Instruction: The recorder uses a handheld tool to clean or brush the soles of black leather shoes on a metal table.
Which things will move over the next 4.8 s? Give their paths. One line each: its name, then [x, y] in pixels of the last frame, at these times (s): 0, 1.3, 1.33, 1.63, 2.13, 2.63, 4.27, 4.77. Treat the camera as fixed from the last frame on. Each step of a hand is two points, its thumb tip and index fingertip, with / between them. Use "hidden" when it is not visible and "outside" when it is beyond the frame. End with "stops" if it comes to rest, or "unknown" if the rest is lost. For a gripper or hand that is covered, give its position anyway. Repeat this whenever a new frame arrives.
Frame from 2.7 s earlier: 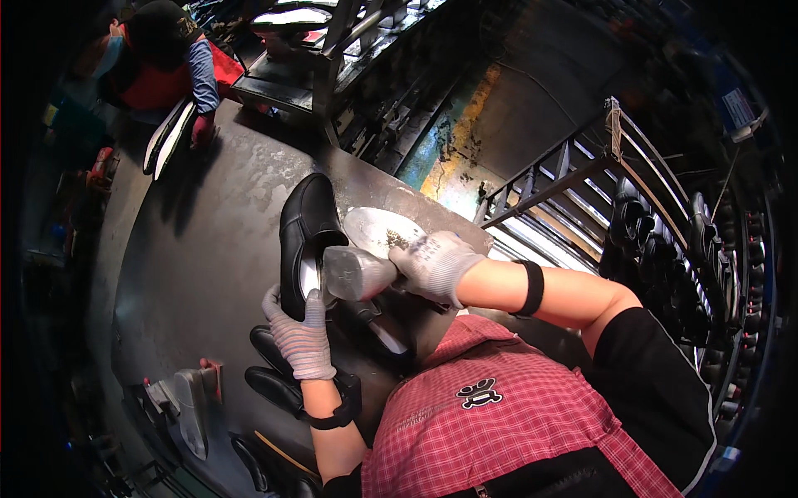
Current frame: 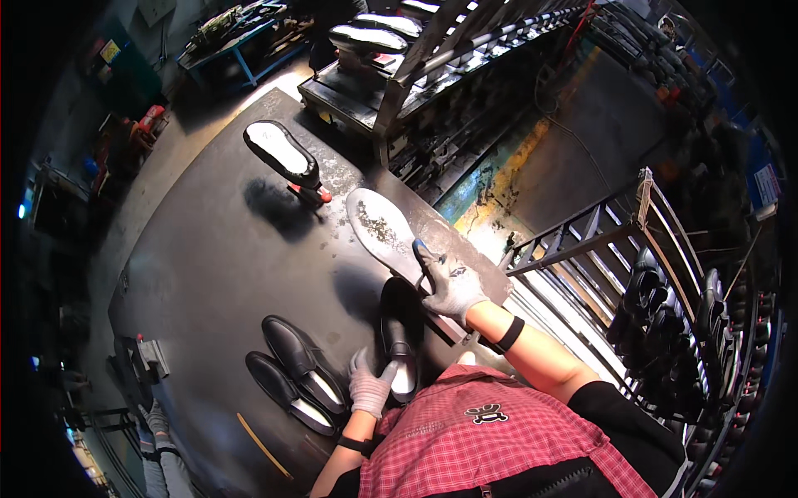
black leather loafer: [401, 336] [331, 277] [332, 274] [320, 260] [337, 211] [389, 254] [239, 181] [239, 181]
metal shoe last on a stand: [389, 239] [397, 267] [399, 266] [388, 267] [391, 264] [400, 272] [234, 198] [234, 198]
metal shoe last on a stand: [135, 371] [135, 371] [135, 371] [135, 371] [135, 371] [135, 371] [168, 369] [200, 334]
left hand: [396, 368]/[365, 350] [321, 331]/[316, 326] [320, 326]/[311, 321] [311, 297]/[287, 298] [341, 182]/[348, 184] [467, 287]/[453, 283] [168, 379]/[169, 374] [206, 348]/[213, 331]
right hand: [427, 294]/[422, 240] [444, 325]/[446, 294] [444, 323]/[446, 293] [424, 315]/[430, 286] [375, 229]/[381, 226] [451, 311]/[459, 293] [310, 273]/[306, 233] [349, 317]/[337, 295]

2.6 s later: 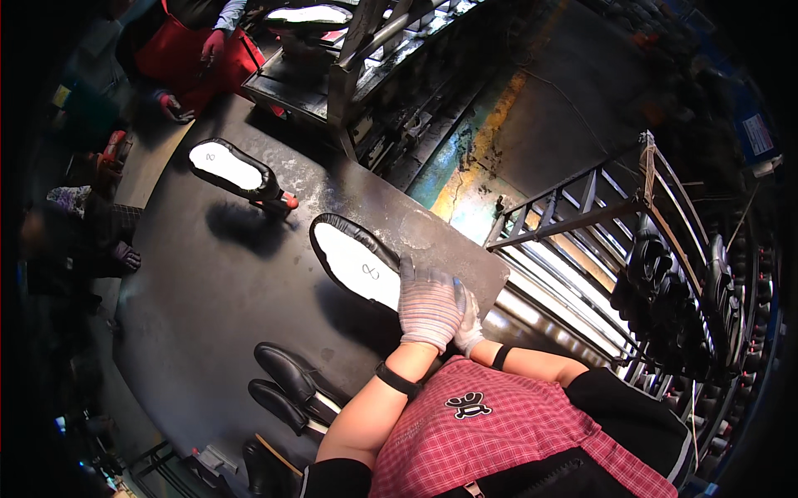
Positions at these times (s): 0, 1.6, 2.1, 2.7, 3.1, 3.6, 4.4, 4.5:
black leather loafer: [364, 264] [192, 209] [192, 209] [192, 209] [192, 209] [192, 209] hidden hidden
black leather loafer: [299, 378] [299, 378] [299, 378] [299, 378] [299, 378] [310, 352] [335, 267] [375, 290]
metal shoe last on a stand: [380, 276] [181, 246] [181, 246] hidden hidden hidden hidden hidden
metal shoe last on a stand: [214, 468] [186, 415] [206, 378] [364, 275] [416, 300] [416, 294] [418, 331] [418, 331]
left hand: [457, 286]/[441, 281] [181, 417]/[180, 411] [206, 383]/[208, 364] [397, 284]/[398, 267] [379, 431]/[403, 417] [329, 389]/[335, 378] [325, 232]/[336, 234] [376, 251]/[382, 243]
right hand: [443, 303]/[449, 281] [286, 292]/[272, 250] [334, 336]/[318, 315] [429, 322]/[400, 272] [471, 350]/[483, 304] [466, 338]/[462, 314] [371, 296]/[367, 281] [421, 328]/[421, 314]

